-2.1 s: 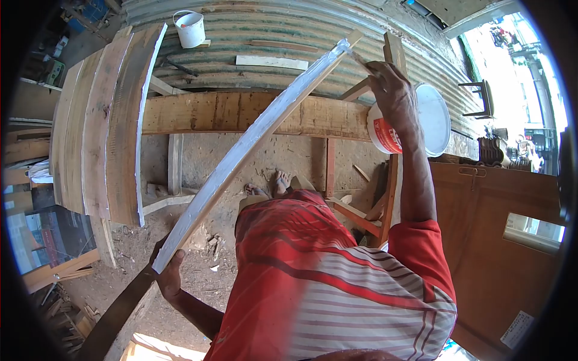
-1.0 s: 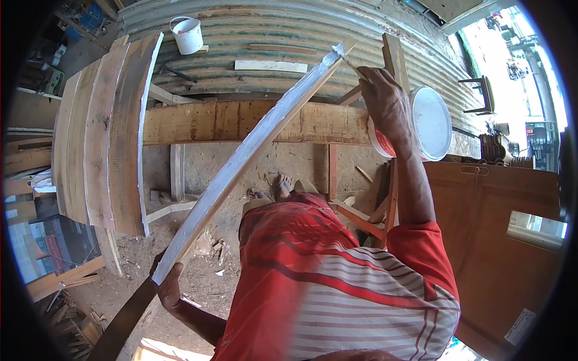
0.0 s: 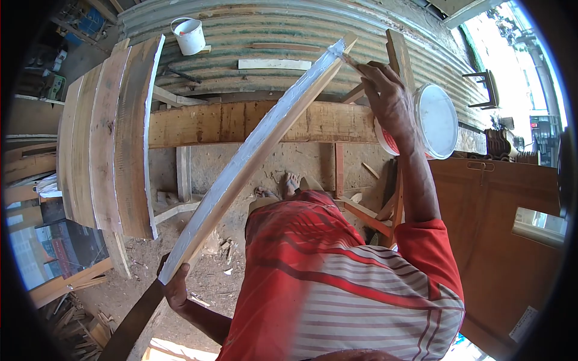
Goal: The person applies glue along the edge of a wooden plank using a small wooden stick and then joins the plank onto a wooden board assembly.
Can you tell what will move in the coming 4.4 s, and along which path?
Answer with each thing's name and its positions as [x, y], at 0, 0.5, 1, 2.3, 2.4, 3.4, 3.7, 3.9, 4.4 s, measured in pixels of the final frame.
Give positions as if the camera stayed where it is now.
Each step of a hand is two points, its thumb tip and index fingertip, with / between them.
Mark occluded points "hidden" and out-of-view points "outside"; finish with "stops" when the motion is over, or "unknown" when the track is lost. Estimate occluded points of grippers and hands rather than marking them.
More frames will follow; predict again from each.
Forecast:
long wooden plank: [253, 150] [251, 152] [254, 149] [252, 154] [253, 153] [250, 164] [224, 191] [225, 188] [245, 145]
small wooden glue stick: [350, 61] [356, 54] [365, 44] [359, 60] [364, 46] hidden hidden hidden [434, 122]
right hand: [367, 81]/[363, 66] [370, 73]/[368, 60] [376, 62]/[377, 52] [373, 81]/[369, 69] [378, 67]/[374, 56] [450, 103]/[447, 93] [439, 116]/[439, 117] [429, 115]/[429, 115] [444, 125]/[442, 130]

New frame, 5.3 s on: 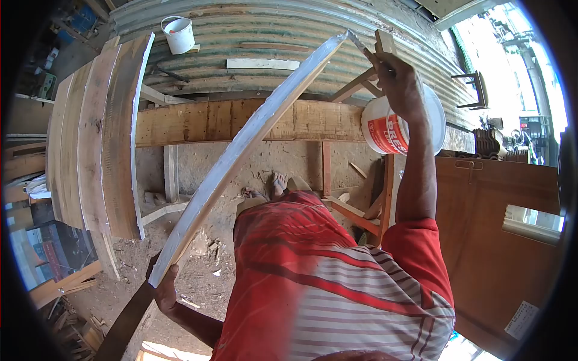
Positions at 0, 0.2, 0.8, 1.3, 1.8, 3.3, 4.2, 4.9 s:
small wooden glue stick: [364, 49] [353, 54] [357, 46] [353, 47] [357, 45] [329, 59] [347, 37] [333, 44]
right hand: [380, 66]/[375, 61] [370, 71]/[364, 61] [369, 62]/[366, 50] [367, 63]/[363, 52] [370, 61]/[368, 50] [352, 73]/[346, 58] [364, 55]/[357, 41] [354, 59]/[348, 49]

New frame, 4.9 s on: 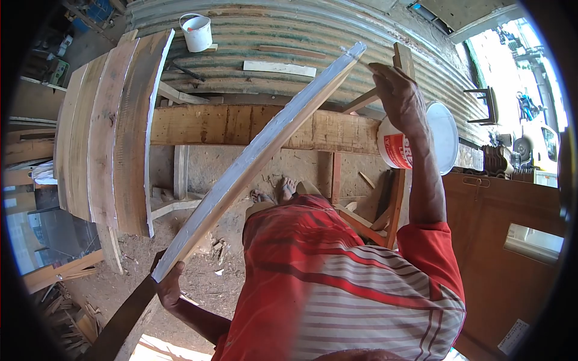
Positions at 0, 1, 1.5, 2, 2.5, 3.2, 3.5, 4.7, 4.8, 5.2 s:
long wooden plank: [253, 155] [257, 155] [252, 158] [239, 174] [219, 204] [212, 225] [209, 230] [209, 226] [214, 222] [244, 185]
small wooden glue stick: [359, 60] [364, 69] [313, 112] [314, 99] [250, 174] [198, 215] [214, 214] [221, 230] [216, 223] [244, 203]
left hand: [180, 263]/[170, 253] [182, 263]/[172, 253] [183, 263]/[173, 253] [184, 266]/[174, 255] [188, 268]/[178, 255] [192, 274]/[183, 259] [192, 275]/[183, 260] [191, 275]/[182, 261] [192, 273]/[183, 259] [195, 270]/[185, 260]
right hand: [379, 77]/[374, 66] [384, 86]/[378, 74] [341, 127]/[331, 113] [335, 118]/[326, 104] [274, 193]/[256, 179] [232, 231]/[211, 221] [246, 236]/[229, 224] [260, 250]/[232, 241] [247, 239]/[225, 228] [272, 232]/[263, 214]

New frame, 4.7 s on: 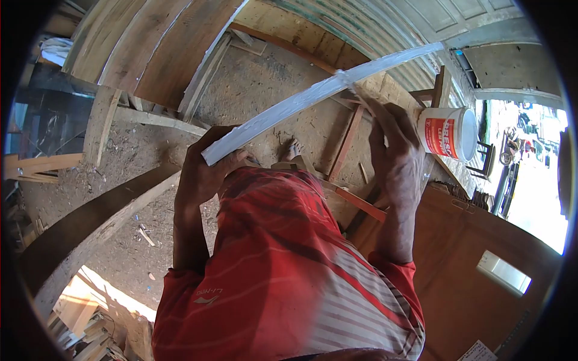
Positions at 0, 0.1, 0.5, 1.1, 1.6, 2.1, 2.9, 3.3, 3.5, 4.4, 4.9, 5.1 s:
long wooden plank: [316, 93] [319, 94] [340, 86] [333, 82] [307, 85] [311, 76] [320, 74] [305, 66] [295, 57] [271, 28] stops
small wooden glue stick: [356, 88] [357, 79] [389, 76] [411, 93] [448, 100] [436, 56] [406, 15] outside outside outside stops
left hand: [243, 152]/[238, 131] [243, 153]/[238, 131] [239, 155]/[232, 138] [238, 153]/[228, 138] [233, 139]/[224, 126] [220, 144]/[208, 131] [234, 154]/[216, 136] [228, 130]/[218, 123] [220, 114]/[217, 114] [206, 91]/[206, 103] [201, 92]/[203, 103] [199, 93]/[201, 104]
right hand: [381, 124]/[374, 98] [378, 107]/[371, 85] [387, 118]/[400, 92] [402, 135]/[420, 113] [429, 94]/[423, 95] [424, 52]/[417, 55] [394, 17]/[394, 27] outside/[381, 3] outside outside stops

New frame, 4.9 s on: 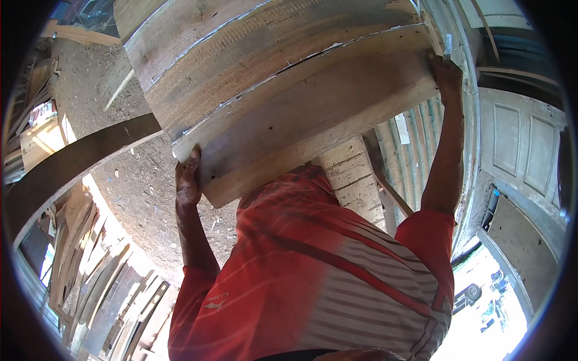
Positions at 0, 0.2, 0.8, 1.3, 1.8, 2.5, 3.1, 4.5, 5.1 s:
left hand: [194, 151]/[201, 142] [193, 149]/[200, 141] [191, 146]/[198, 139] [179, 144]/[185, 137] [176, 143]/[185, 136] [177, 146]/[174, 143] [176, 145]/[178, 140] [173, 145]/[175, 140] [172, 145]/[183, 140]

